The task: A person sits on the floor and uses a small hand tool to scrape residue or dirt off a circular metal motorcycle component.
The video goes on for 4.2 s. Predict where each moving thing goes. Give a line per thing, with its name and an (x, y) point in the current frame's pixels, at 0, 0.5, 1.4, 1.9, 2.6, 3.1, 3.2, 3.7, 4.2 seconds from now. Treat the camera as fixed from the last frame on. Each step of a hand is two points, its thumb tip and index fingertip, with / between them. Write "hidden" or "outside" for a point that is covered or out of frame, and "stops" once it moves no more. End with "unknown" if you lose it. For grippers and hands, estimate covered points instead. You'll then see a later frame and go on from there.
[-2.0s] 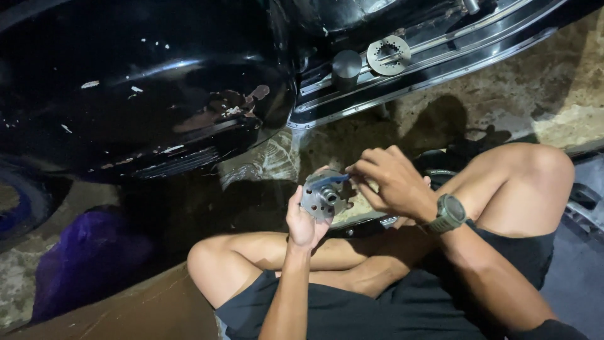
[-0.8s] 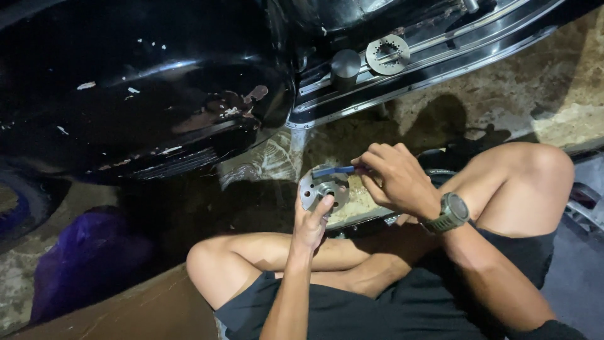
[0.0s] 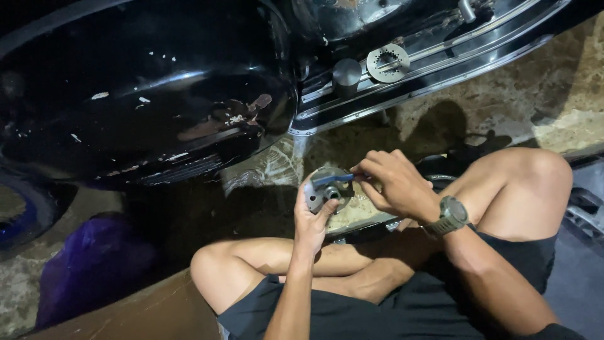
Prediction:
left hand: (342, 201)/(321, 171) (342, 200)/(315, 173) (342, 199)/(313, 176) (342, 200)/(315, 177) (331, 194)/(313, 186) (328, 192)/(312, 186) (334, 193)/(317, 186) (332, 195)/(312, 186) (328, 195)/(308, 186)

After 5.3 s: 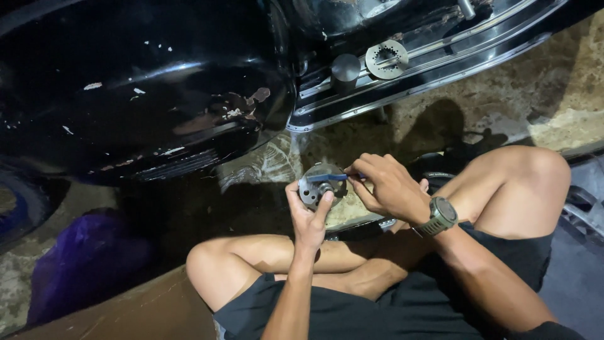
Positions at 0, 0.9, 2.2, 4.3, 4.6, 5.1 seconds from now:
round metal clutch plate with holes: (323, 186) (315, 183) (303, 199) (369, 178) (371, 184) (383, 194)
blue toothbrush: (346, 177) (345, 175) (315, 196) (367, 191) (369, 196) (382, 207)
small black container: hidden hidden hidden hidden (545, 328) (540, 250)
left hand: (330, 194)/(308, 182) (325, 187)/(303, 179) (318, 204)/(286, 194) (356, 180)/(362, 178) (361, 186)/(367, 184) (376, 198)/(381, 196)
right hand: (354, 185)/(357, 180) (351, 182)/(349, 173) (328, 201)/(325, 196) unknown

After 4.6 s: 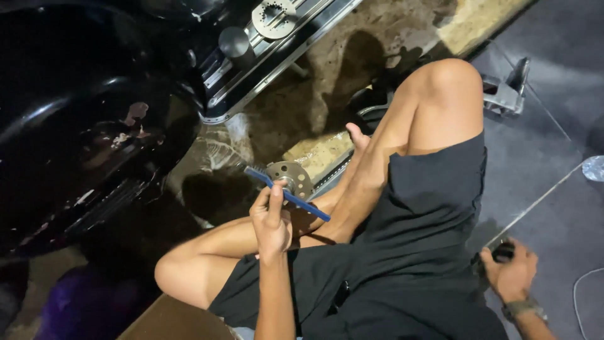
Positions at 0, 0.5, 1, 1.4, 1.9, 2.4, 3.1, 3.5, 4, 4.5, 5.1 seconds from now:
round metal clutch plate with holes: (287, 183) (299, 190) (307, 193) (304, 185) (290, 177) (262, 167) (265, 169) (266, 171) (268, 171) stops
blue toothbrush: (288, 195) (301, 204) (309, 205) (308, 198) (301, 178) (293, 155) (287, 160) (288, 154) stops
small black container: (502, 252) (480, 185) hidden hidden hidden hidden hidden hidden hidden hidden hidden
left hand: (276, 189)/(284, 183) (292, 197)/(299, 192) (306, 200)/(311, 196) (303, 192)/(308, 188) (296, 176)/(298, 172) (270, 170)/(246, 170) (274, 175)/(247, 162) (276, 175)/(248, 169) (279, 178)/(250, 169) (282, 178)/(260, 163) (285, 179)/(265, 164)
right hand: (485, 253)/(507, 241) (471, 193)/(480, 168) (475, 181)/(477, 153) (471, 143)/(480, 125) (318, 189)/(308, 174) (302, 156)/(298, 155) (298, 161)/(297, 155) stops

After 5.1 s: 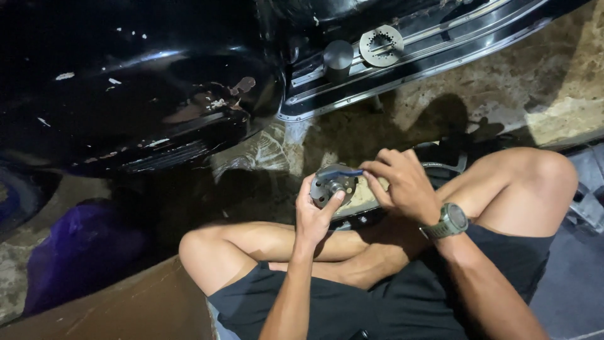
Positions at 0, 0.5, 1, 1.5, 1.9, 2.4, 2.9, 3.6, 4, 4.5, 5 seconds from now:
blue toothbrush: (358, 172) (359, 175) (356, 178) (361, 173) (354, 176) (354, 175) (354, 174) (350, 173) (345, 180) (355, 173) (347, 178)
left hand: (347, 195)/(330, 174) (346, 196)/(332, 174) (345, 195)/(329, 173) (343, 193)/(327, 172) (345, 193)/(328, 174) (343, 192)/(326, 175) (338, 190)/(317, 175) (338, 190)/(314, 174) (341, 191)/(316, 175) (336, 190)/(311, 175) (336, 189)/(309, 174)
right hand: (366, 178)/(362, 173) (365, 178)/(369, 175) (362, 181)/(364, 174) (367, 178)/(369, 172) (363, 181)/(363, 174) (359, 180)/(361, 175) (360, 179)/(362, 174) (356, 178)/(357, 173) stops

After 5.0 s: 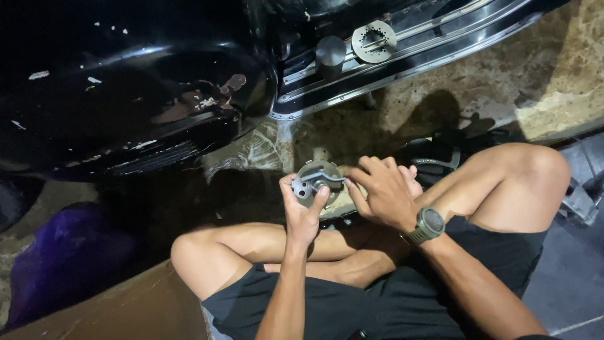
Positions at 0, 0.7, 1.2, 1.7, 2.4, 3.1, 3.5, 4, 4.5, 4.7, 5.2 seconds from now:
blue toothbrush: (342, 178) (340, 180) (349, 173) (349, 176) (350, 176) (357, 172) (359, 173) (353, 175) (351, 178) (354, 174) (348, 178)
left hand: (331, 189)/(304, 175) (332, 189)/(302, 176) (330, 191)/(296, 165) (333, 193)/(300, 165) (334, 193)/(301, 166) (332, 194)/(299, 166) (335, 193)/(303, 167) (338, 194)/(310, 170) stops
right hand: (349, 182)/(353, 180) (348, 184)/(351, 180) (354, 179)/(356, 176) (357, 180)/(359, 179) (357, 180)/(358, 177) (362, 173)/(364, 175) (360, 173)/(366, 178) (358, 173)/(368, 182) (354, 177)/(356, 177) (356, 174)/(356, 174) (353, 179)/(349, 175)

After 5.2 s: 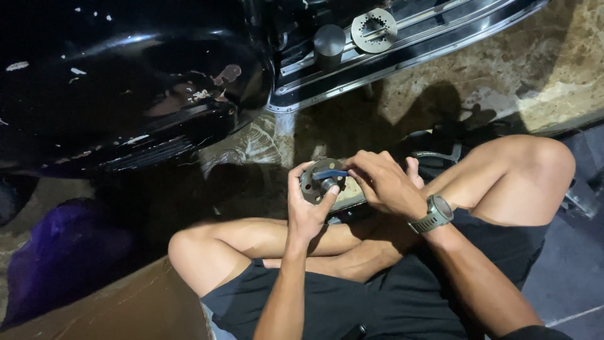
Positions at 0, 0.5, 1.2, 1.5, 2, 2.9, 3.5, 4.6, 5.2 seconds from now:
right hand: (353, 174)/(349, 170) (357, 177)/(339, 168) (352, 178)/(347, 175) (353, 184)/(354, 181) (351, 182)/(351, 179) (344, 183)/(346, 182) (349, 181)/(346, 182) (345, 184)/(346, 185) (347, 182)/(350, 185)

